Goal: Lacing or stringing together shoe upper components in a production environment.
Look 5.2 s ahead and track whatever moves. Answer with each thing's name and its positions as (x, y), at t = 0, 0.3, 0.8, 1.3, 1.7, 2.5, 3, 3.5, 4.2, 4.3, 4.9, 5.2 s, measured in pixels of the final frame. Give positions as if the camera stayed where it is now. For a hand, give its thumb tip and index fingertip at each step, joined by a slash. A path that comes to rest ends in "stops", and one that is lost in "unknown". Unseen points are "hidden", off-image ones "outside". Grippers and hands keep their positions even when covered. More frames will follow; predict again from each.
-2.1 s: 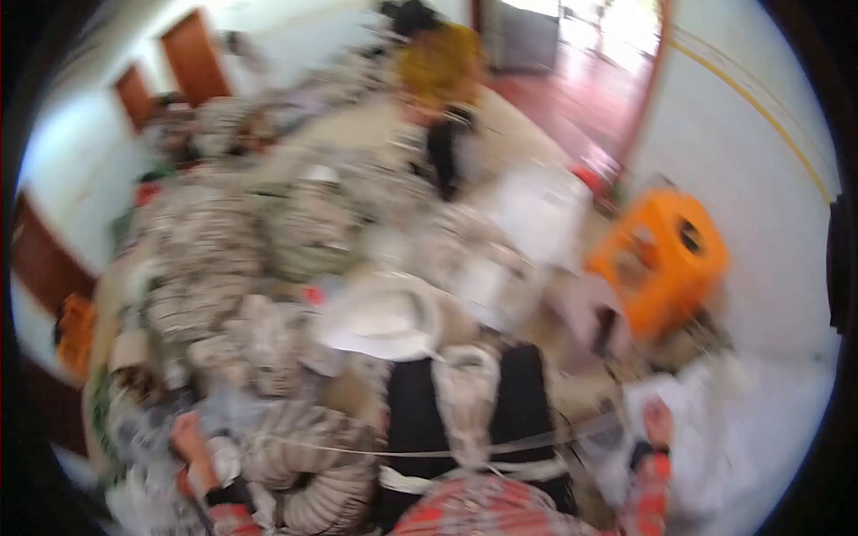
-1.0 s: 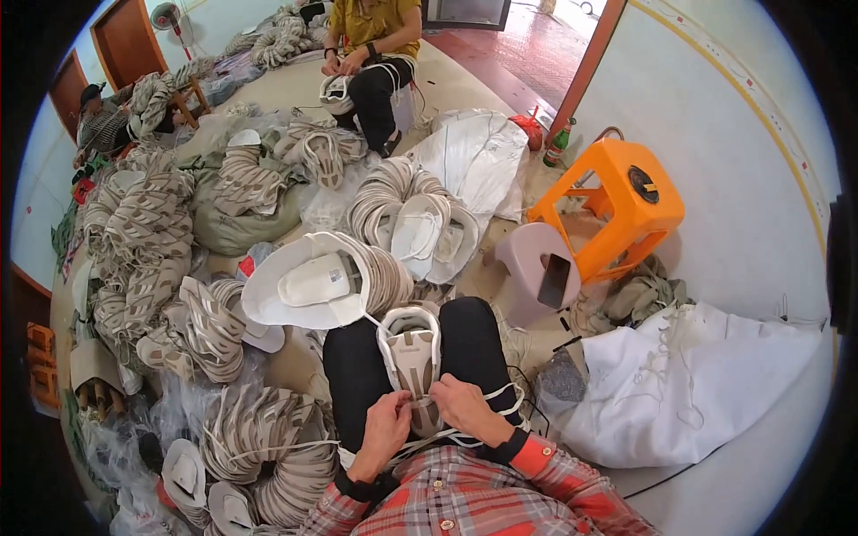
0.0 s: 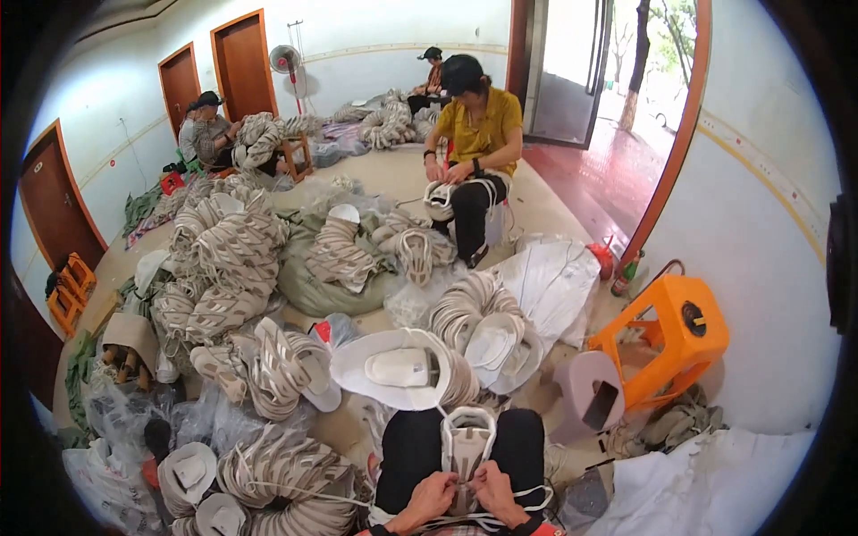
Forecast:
beige and white shoe upper: (466, 456) (469, 458) (470, 461) (467, 459) (476, 470) (476, 470) (476, 470) (476, 470) (476, 470) (476, 470) (476, 470) (465, 474)
white shoelace: (464, 485) (464, 485) (463, 490) (413, 473) (364, 452) hidden hidden (513, 462) (472, 483) (470, 483) (527, 447) (535, 455)
left hand: (454, 485)/(456, 476) (456, 485)/(459, 479) (456, 492)/(459, 487) (445, 487)/(445, 488) (296, 411)/(296, 417) (222, 417)/(229, 415) (446, 465)/(447, 467) (417, 488)/(414, 489) (468, 471)/(478, 465) (468, 470)/(478, 464) (411, 486)/(413, 479) (453, 521)/(458, 512)
right hand: (474, 480)/(479, 474) (474, 482)/(478, 482) (470, 491)/(476, 485) (479, 500)/(481, 492) (546, 516)/(540, 502) (596, 480)/(590, 476) (518, 507)/(511, 509) (570, 432)/(560, 425) (479, 464)/(476, 459) (478, 463)/(475, 460) (672, 389)/(678, 351) (725, 426)/(732, 394)

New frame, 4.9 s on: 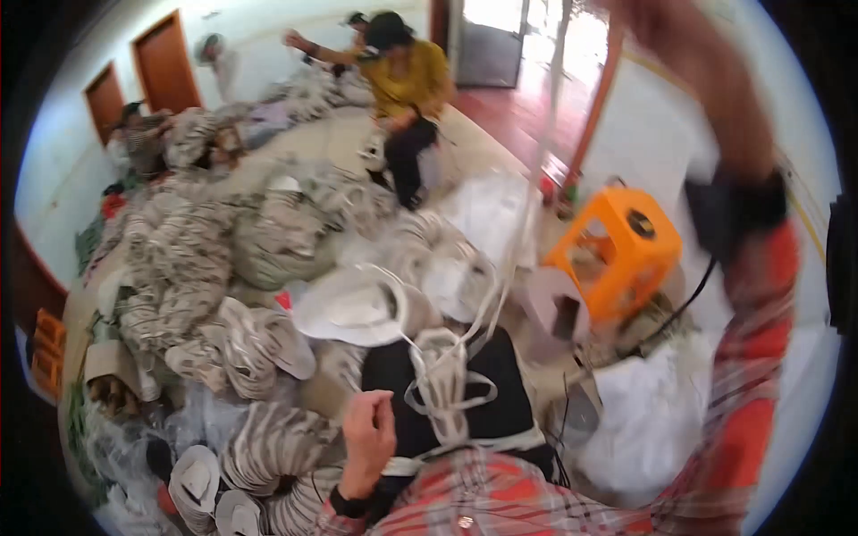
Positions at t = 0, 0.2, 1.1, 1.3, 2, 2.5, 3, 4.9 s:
white shoelace: (485, 319) (498, 337) (459, 412) (457, 413) (458, 415) (518, 408) (522, 409) (401, 361)
left hand: (396, 406)/(397, 398) (446, 441)/(449, 432) (252, 417)/(260, 427) (307, 443)/(297, 442) (455, 409)/(461, 410) (462, 417)/(459, 414) (466, 416)/(465, 413) (145, 239)/(152, 241)
right hand: (610, 249)/(606, 212) (679, 292)/(678, 262) (783, 278)/(779, 268) (674, 337)/(666, 329) (468, 424)/(470, 419) (470, 427)/(476, 419) (473, 429)/(477, 419) (425, 393)/(430, 400)

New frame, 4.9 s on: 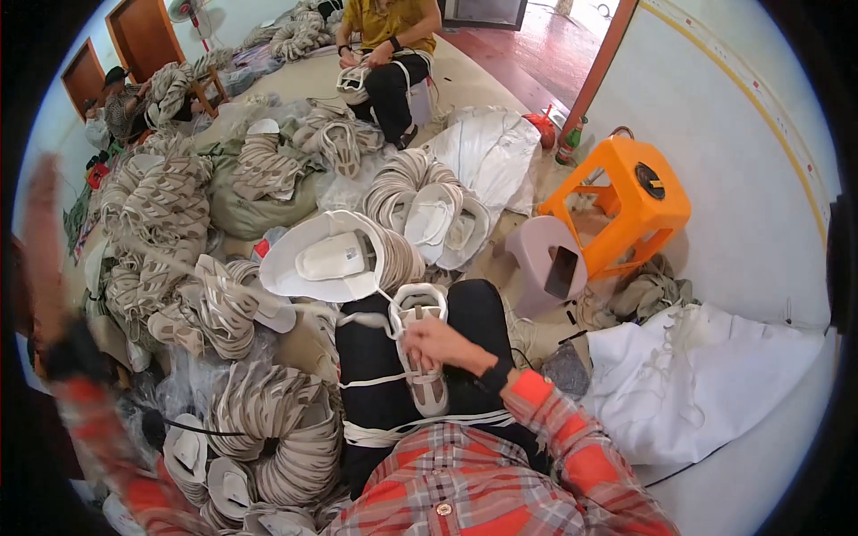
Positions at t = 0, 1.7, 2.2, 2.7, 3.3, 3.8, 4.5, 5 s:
beige and white shoe upper: (422, 348) (438, 349) (427, 350) (425, 339) (431, 317) (439, 333) (423, 352) (424, 351)
white shoelace: (359, 319) (400, 388) (415, 403) (419, 387) (426, 382) (432, 378) (430, 367) (449, 364)
left hand: (81, 223)/(88, 223) (194, 449)/(192, 448) (381, 388)/(384, 382) (414, 385)/(409, 387) (420, 373)/(417, 384) (417, 380)/(418, 382) (417, 393)/(409, 397) (412, 393)/(415, 385)
right hand: (393, 350)/(398, 356) (466, 358)/(470, 364) (426, 373)/(425, 375) (419, 373)/(418, 381) (414, 343)/(414, 346) (429, 376)/(433, 376) (466, 293)/(460, 291) (745, 189)/(743, 185)

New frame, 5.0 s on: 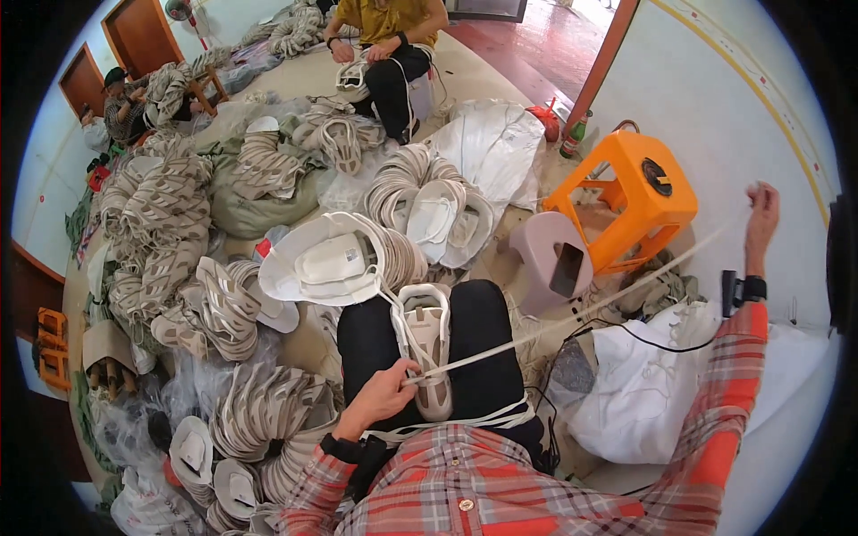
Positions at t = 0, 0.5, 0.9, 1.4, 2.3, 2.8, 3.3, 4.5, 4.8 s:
white shoelace: (449, 366) (444, 366) (427, 373) (436, 373) (424, 368) (421, 366) (372, 377) (433, 372) (434, 371)
left hand: (413, 393)/(416, 385) (425, 354)/(432, 344) (361, 386)/(364, 380) (430, 363)/(433, 359) (385, 351)/(390, 361) (225, 343)/(225, 335) (52, 335)/(55, 334) (422, 359)/(418, 358) (420, 363)/(418, 357)
right hand: (758, 185)/(756, 181) (614, 294)/(609, 286) (455, 371)/(459, 372) (444, 374)/(447, 372) (450, 372)/(458, 362) (471, 411)/(482, 399) (398, 377)/(400, 373) (452, 367)/(456, 364) (448, 367)/(455, 358)

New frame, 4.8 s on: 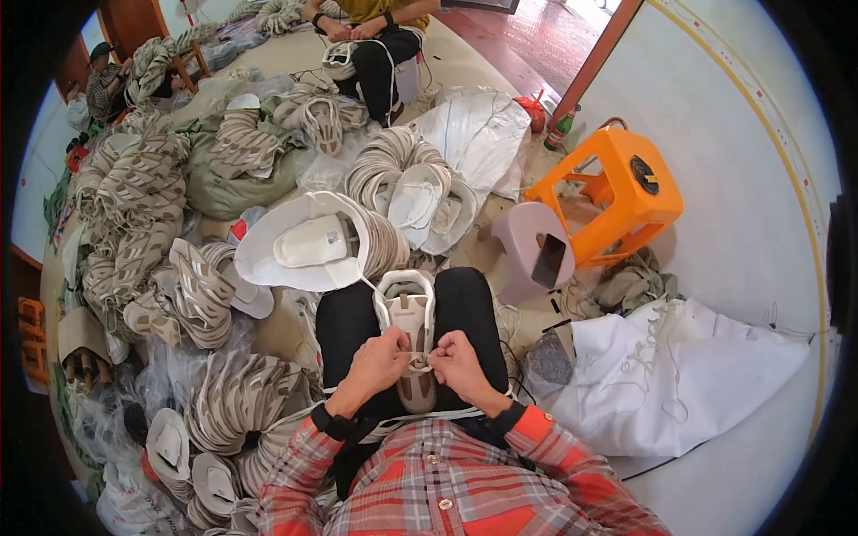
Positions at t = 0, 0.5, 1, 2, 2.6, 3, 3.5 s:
white shoelace: (418, 360) (419, 367) (422, 365) (388, 355) (360, 377) (322, 405) (393, 381)
left hand: (405, 353)/(402, 346) (406, 361)/(412, 350) (418, 346)/(411, 346) (282, 358)/(281, 353) (134, 426)/(134, 423) (138, 422)/(139, 420) (345, 349)/(349, 343)
right hand: (433, 356)/(440, 347) (437, 360)/(442, 349) (446, 367)/(440, 357) (421, 353)/(419, 345) (398, 355)/(403, 358) (384, 419)/(394, 413) (399, 365)/(395, 361)

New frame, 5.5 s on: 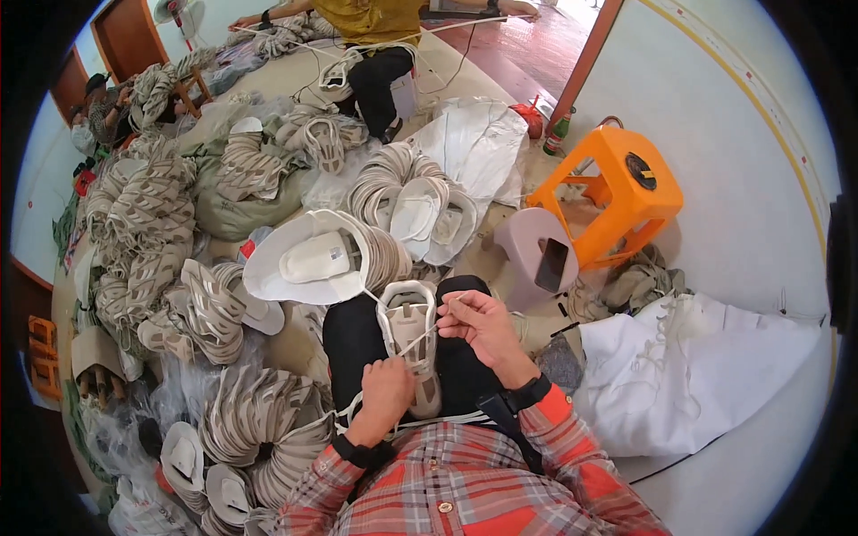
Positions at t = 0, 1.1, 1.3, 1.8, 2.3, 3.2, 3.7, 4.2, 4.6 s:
white shoelace: (410, 348) (439, 352) (427, 352) (426, 345) (418, 356) (399, 350) (355, 390) (428, 349) (414, 363)
left hand: (415, 371)/(403, 372) (401, 417)/(396, 414) (405, 362)/(406, 354) (421, 349)/(426, 341) (396, 338)/(393, 329) (98, 345)/(97, 336) (344, 286)/(355, 271) (415, 318)/(417, 314) (412, 317)/(413, 318)
right hand: (456, 300)/(447, 298) (644, 282)/(638, 275) (462, 342)/(459, 337) (440, 355)/(440, 347) (443, 360)/(447, 355) (437, 349)/(437, 344) (518, 138)/(467, 141) (574, 293)/(573, 284) (427, 344)/(426, 341)

